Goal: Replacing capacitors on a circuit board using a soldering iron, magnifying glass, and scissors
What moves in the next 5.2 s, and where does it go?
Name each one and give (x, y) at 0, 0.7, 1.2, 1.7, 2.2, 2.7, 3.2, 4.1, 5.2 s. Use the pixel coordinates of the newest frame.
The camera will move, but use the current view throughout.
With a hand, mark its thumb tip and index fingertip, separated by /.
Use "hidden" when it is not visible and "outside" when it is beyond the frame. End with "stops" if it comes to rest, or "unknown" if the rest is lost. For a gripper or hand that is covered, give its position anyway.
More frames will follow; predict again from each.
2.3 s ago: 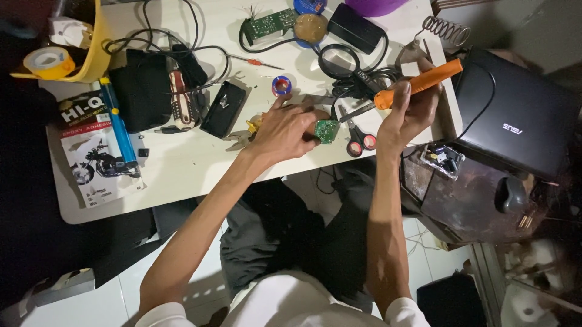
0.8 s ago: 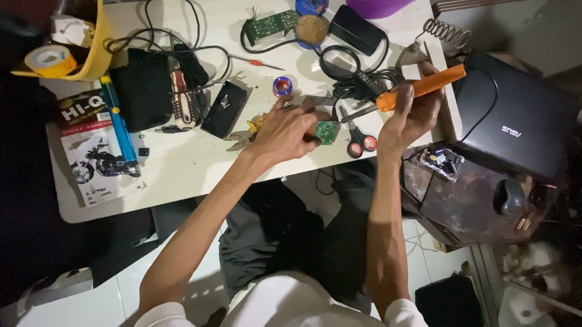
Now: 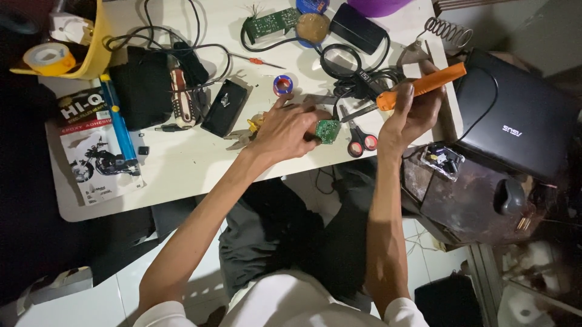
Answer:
orange soldering iron: (402, 93) (403, 93) (422, 131) (380, 190) (369, 196) (368, 193) (366, 193) (368, 191) (407, 178)
left hand: (317, 142)/(315, 126) (317, 142)/(314, 126) (320, 147)/(323, 123) (317, 148)/(330, 121) stops
right hand: (410, 83)/(421, 70) (411, 82)/(425, 68) (427, 129)/(445, 128) (373, 189)/(386, 188) (361, 195)/(374, 195) (360, 194)/(373, 192) (359, 193)/(371, 191) (362, 192)/(375, 191) (403, 172)/(411, 173)

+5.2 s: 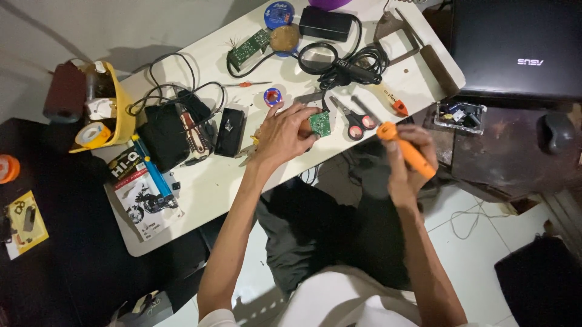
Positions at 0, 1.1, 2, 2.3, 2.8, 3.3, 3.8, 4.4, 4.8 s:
orange soldering iron: (396, 140) (385, 71) (378, 68) (374, 66) (373, 62) (423, 96) (433, 104) (434, 99) (429, 98)
green circuit board with copper shield: (314, 125) (313, 124) (311, 125) (311, 125) (313, 124) (312, 125) (312, 127) (293, 134) (293, 134)
left hand: (315, 138)/(318, 112) (314, 138)/(312, 116) (309, 137)/(310, 116) (310, 137)/(310, 113) (312, 138)/(309, 116) (316, 139)/(312, 116) (320, 142)/(311, 111) (208, 91)/(205, 100) (249, 104)/(253, 94)
right hand: (389, 136)/(398, 135) (388, 58)/(381, 63) (377, 57)/(373, 59) (373, 56)/(370, 55) (370, 51)/(368, 52) (435, 87)/(430, 86) (445, 101)/(438, 101) (449, 102)/(439, 91) (444, 99)/(438, 92)

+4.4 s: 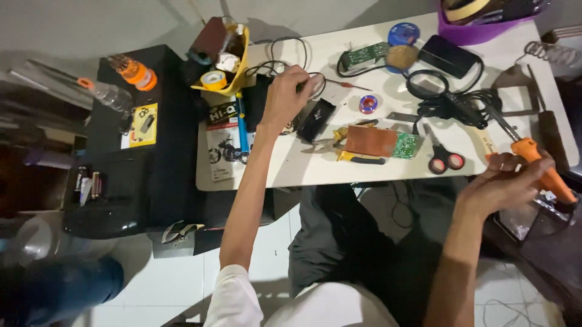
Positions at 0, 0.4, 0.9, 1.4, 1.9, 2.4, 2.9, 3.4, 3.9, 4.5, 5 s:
orange soldering iron: (532, 156) (526, 154) (527, 150) (444, 173) (438, 186) (436, 186) (457, 157) (525, 117) (480, 103) (477, 106) (473, 107)
small red and blue solder spool: (368, 104) (368, 104) (367, 85) (386, 166) (397, 179) (395, 179) (396, 153) (389, 109) (391, 114) stops
left hand: (317, 79)/(309, 86) (342, 102)/(350, 95) (369, 93)/(371, 87) (390, 164)/(398, 157) (396, 178)/(407, 177) (407, 183)/(408, 180) (410, 160)/(415, 159) (389, 122)/(386, 119) (391, 125)/(394, 124) (392, 127)/(395, 126) (395, 128)/(394, 127)
right hand: (550, 163)/(540, 151) (544, 158)/(537, 151) (542, 155)/(541, 146) (400, 183)/(429, 180) (407, 193)/(428, 194) (416, 191)/(432, 194) (431, 167)/(448, 163) (538, 119)/(518, 109) (492, 93)/(472, 101) (483, 96)/(471, 102) (479, 96)/(467, 104)

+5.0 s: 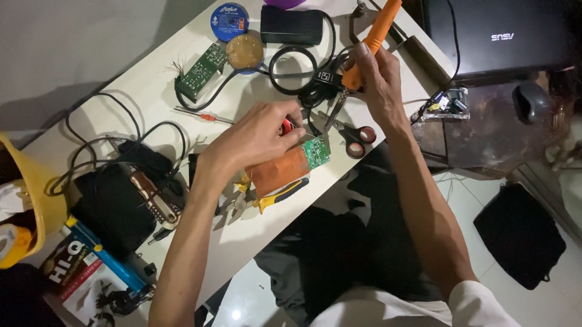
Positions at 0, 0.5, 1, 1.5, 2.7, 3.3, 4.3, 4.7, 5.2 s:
small red and blue solder spool: (286, 125) (288, 127) (290, 128) (289, 128) (291, 130) (293, 131) stops

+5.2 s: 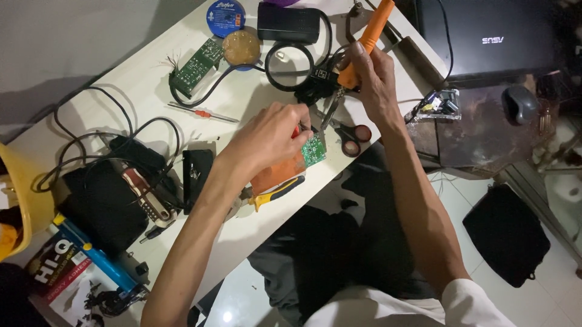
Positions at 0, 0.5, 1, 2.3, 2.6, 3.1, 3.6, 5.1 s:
orange soldering iron: (356, 64) (375, 67) (383, 189) (374, 204) stops
left hand: (304, 137)/(302, 131) (298, 135)/(289, 136) (295, 136)/(298, 133) (295, 137)/(298, 134) (295, 137)/(299, 133) (295, 135)/(298, 131) (295, 136)/(299, 133) (297, 136)/(297, 135)
right hand: (358, 53)/(344, 64) (384, 57)/(364, 62) (377, 191)/(382, 180) (368, 209)/(377, 197) (365, 210)/(375, 196) (373, 206)/(380, 195) (365, 210)/(374, 197) (368, 206)/(376, 193)

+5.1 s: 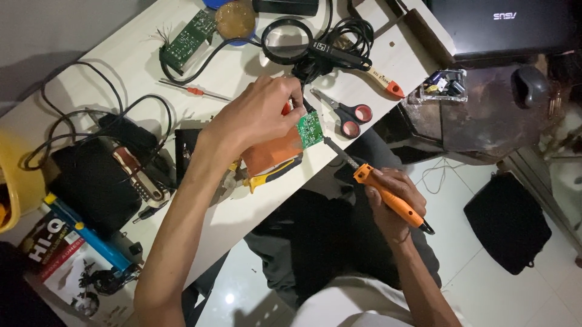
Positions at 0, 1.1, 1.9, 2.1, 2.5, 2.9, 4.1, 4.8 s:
orange soldering iron: (374, 183) (447, 156) (452, 133) (450, 76) (373, 15) (373, 10) (439, 174) (439, 175)
small red and blue solder spool: (286, 107) (283, 92) (289, 78) (294, 74) (292, 77) (284, 77) (273, 86) (272, 86)
black magnifying glass: (308, 46) (308, 46) (308, 46) (308, 46) (308, 46) (326, 19) (362, 168) (362, 169)
left hand: (292, 113)/(293, 112) (301, 103)/(295, 96) (303, 94)/(300, 87) (306, 92)/(302, 85) (304, 92)/(298, 88) (294, 96)/(290, 93) (286, 94)/(278, 95) (285, 95)/(279, 95)
right hand: (367, 188)/(376, 174) (429, 163)/(441, 159) (417, 143)/(437, 137) (402, 93)/(432, 75) (356, 43)/(360, 25) (351, 40)/(352, 19) (394, 195)/(408, 196) (396, 193)/(436, 194)

